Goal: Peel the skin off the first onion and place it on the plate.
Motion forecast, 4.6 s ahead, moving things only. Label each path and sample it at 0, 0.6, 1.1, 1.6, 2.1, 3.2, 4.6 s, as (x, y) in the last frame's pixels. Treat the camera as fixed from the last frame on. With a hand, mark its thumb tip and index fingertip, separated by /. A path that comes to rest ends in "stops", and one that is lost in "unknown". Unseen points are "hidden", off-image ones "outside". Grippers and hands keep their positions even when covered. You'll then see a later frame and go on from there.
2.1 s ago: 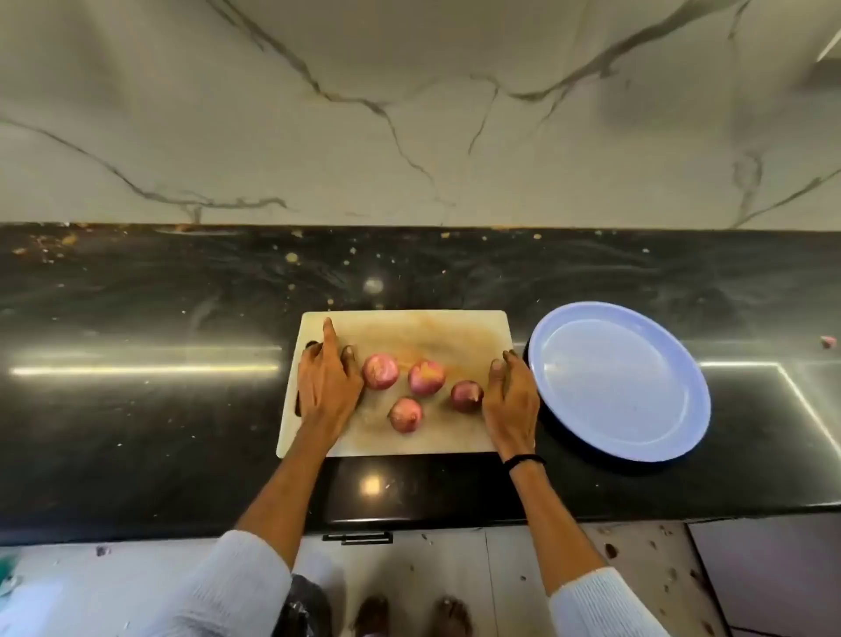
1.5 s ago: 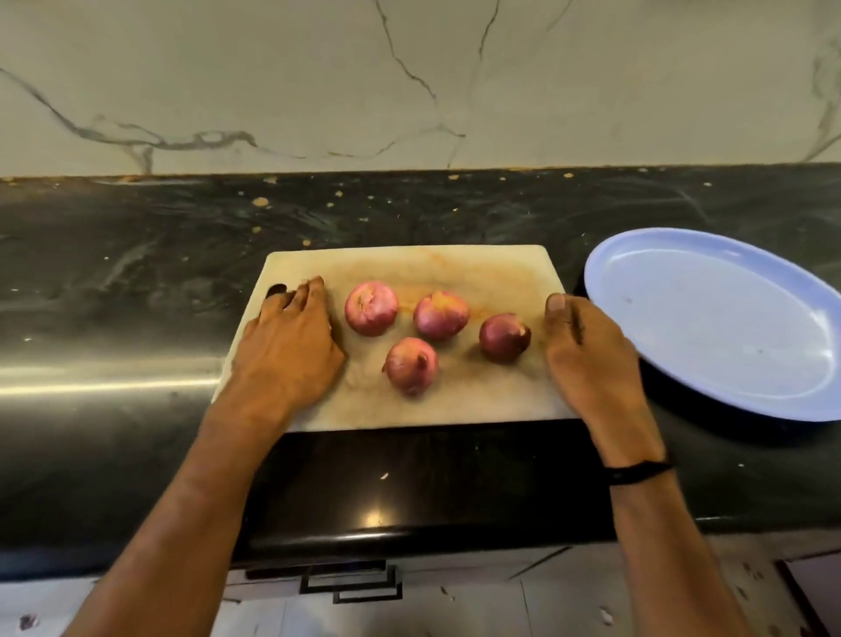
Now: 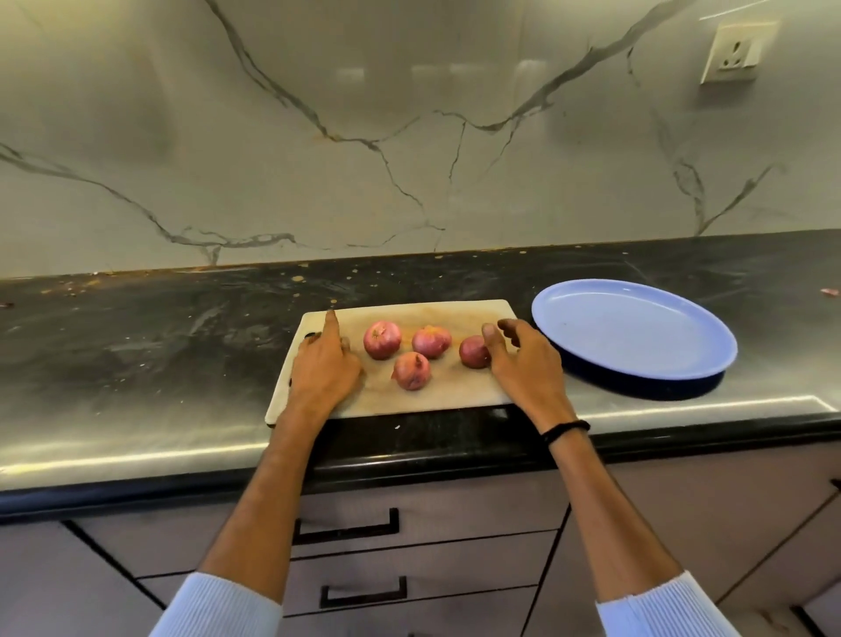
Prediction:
small dark red onion: (474, 352) (492, 344) (497, 342) (495, 343) (495, 343) (432, 260) (420, 258)
red onion with yellow patch: (431, 341) (431, 341) (427, 336) (374, 327) (373, 328) hidden hidden
copper-red pointed onion: (411, 370) hidden hidden hidden (355, 341) hidden hidden
left hand: (344, 346)/(325, 310) (453, 352)/(427, 292) (439, 346)/(426, 313) (389, 341)/(376, 307) (393, 349)/(379, 302) (419, 260)/(419, 236) (420, 271)/(422, 235)
right hand: (486, 326)/(500, 323) (471, 344)/(495, 328) (477, 343)/(499, 327) (477, 345)/(497, 328) (474, 346)/(496, 327) (440, 252)/(425, 256) (437, 261)/(435, 250)

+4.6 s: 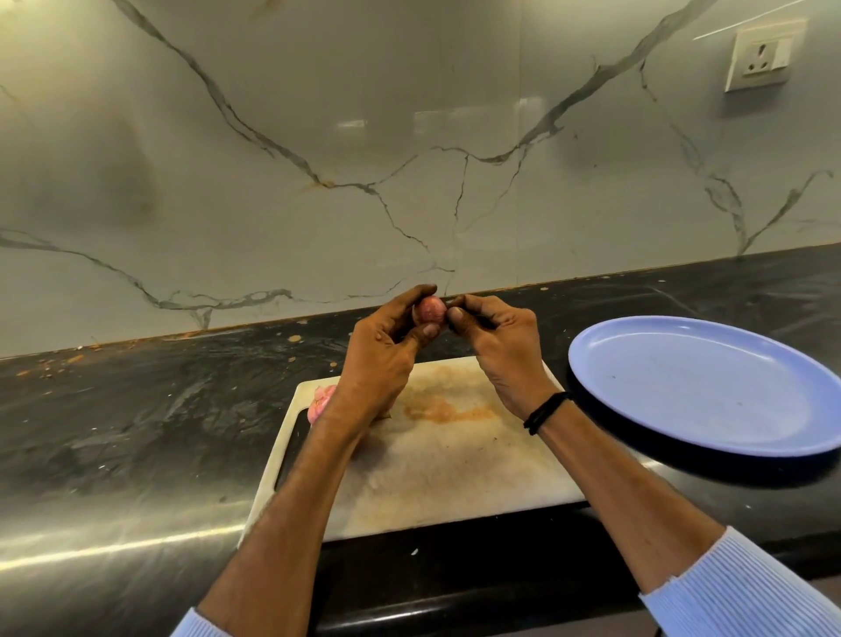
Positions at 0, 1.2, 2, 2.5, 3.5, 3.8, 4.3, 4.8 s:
small dark red onion: (430, 311) (442, 317) (430, 314) (437, 317) (422, 307) (428, 309) (426, 275) (414, 261)
left hand: (431, 330)/(430, 286) (426, 310)/(447, 310) (419, 308)/(430, 292) (425, 312)/(438, 301) (404, 306)/(419, 291) (410, 309)/(422, 287) (407, 268)/(422, 253) (403, 264)/(393, 235)
right hand: (450, 315)/(447, 302) (489, 314)/(470, 302) (460, 300)/(453, 291) (467, 307)/(456, 294) (436, 311)/(439, 282) (425, 330)/(434, 284) (415, 301)/(431, 252) (403, 287)/(422, 239)

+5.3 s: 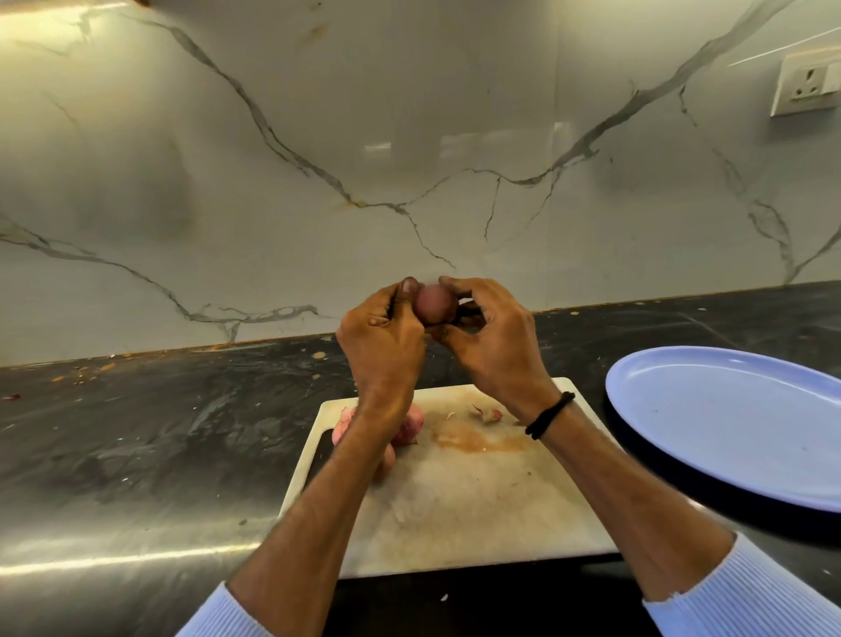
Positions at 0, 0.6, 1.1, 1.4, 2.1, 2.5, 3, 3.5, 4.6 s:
small dark red onion: (435, 303) (463, 288) (454, 285) (450, 283) (448, 291) (443, 285) (449, 294) stops
left hand: (409, 283)/(415, 275) (420, 304)/(423, 274) (444, 296)/(438, 254) (444, 302)/(438, 256) (446, 303)/(441, 264) (445, 296)/(438, 264) (444, 300)/(440, 262) (442, 296)/(436, 256) (454, 307)/(445, 265)
right hand: (423, 329)/(443, 283) (467, 303)/(463, 271) (468, 292)/(465, 266) (457, 303)/(469, 272) (465, 304)/(469, 287) (472, 293)/(477, 279) (466, 308)/(468, 270) (468, 305)/(471, 281) (474, 290)/(474, 284)

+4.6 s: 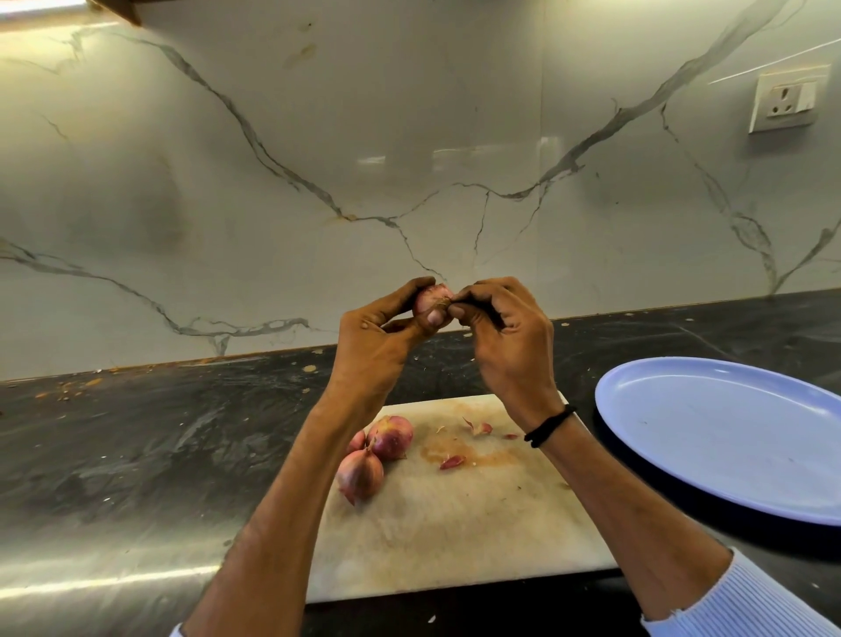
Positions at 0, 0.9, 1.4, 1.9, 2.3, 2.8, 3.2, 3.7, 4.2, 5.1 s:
left hand: (441, 321)/(432, 279) (419, 310)/(424, 278) (432, 328)/(423, 280) (441, 332)/(427, 272) (439, 333)/(437, 278) (430, 327)/(404, 259) (434, 332)/(412, 265) (434, 332)/(422, 274) (430, 332)/(428, 274) (426, 317)/(422, 271)
right hand: (461, 303)/(461, 298) (429, 320)/(446, 281) (449, 313)/(450, 285) (457, 305)/(461, 293) (461, 315)/(459, 304) (457, 322)/(454, 302) (426, 320)/(447, 289) (457, 308)/(459, 283) (438, 323)/(446, 288) (439, 322)/(451, 290)

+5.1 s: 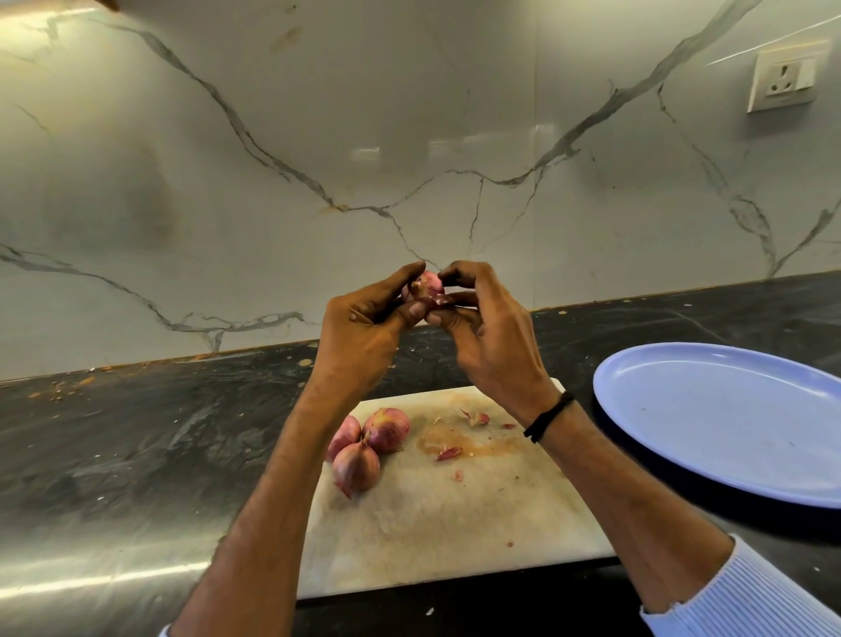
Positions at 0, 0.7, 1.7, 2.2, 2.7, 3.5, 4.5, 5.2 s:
small dark red onion: (424, 293) (424, 297) (424, 296) (437, 299) (435, 306) (436, 305) (439, 294) (436, 297)
left hand: (420, 306)/(414, 258) (423, 308)/(415, 267) (406, 299)/(414, 272) (421, 303)/(416, 286) (418, 310)/(421, 290) (420, 301)/(420, 285) (394, 299)/(398, 288) (414, 303)/(411, 286)
right hand: (433, 311)/(444, 278) (445, 313)/(445, 292) (428, 319)/(439, 263) (432, 325)/(448, 280) (432, 330)/(437, 280) (423, 330)/(437, 280) (445, 307)/(443, 279) (435, 323)/(437, 279)

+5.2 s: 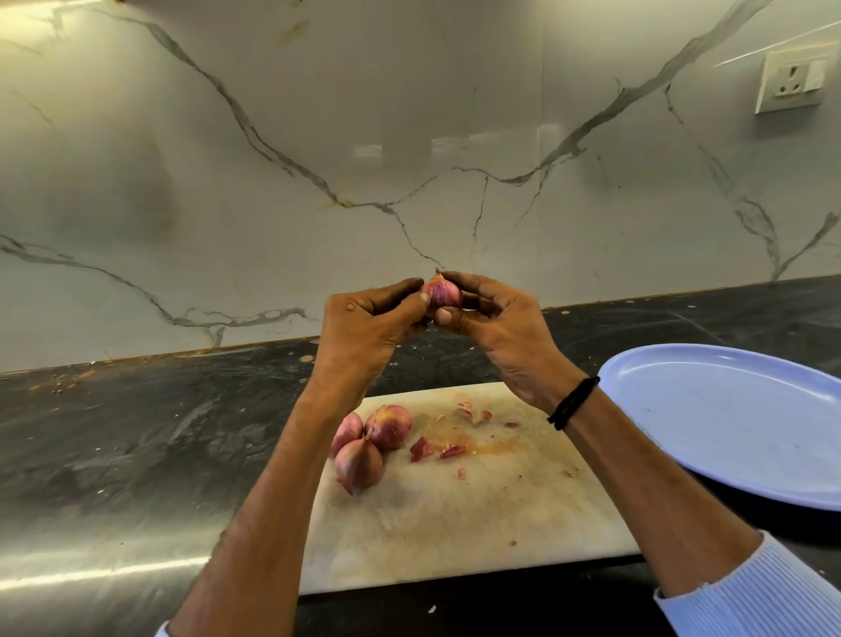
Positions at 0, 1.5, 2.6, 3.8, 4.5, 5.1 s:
small dark red onion: (442, 294) (437, 301) (438, 313) (441, 312) (442, 308) (444, 293)
left hand: (419, 299)/(416, 283) (415, 302)/(413, 282) (428, 301)/(422, 290) (431, 300)/(420, 290) (425, 302)/(424, 292) (409, 302)/(414, 301)
right hand: (440, 320)/(442, 276) (437, 329)/(438, 282) (435, 340)/(432, 289) (440, 334)/(440, 286) (440, 330)/(443, 281) (441, 322)/(449, 270)

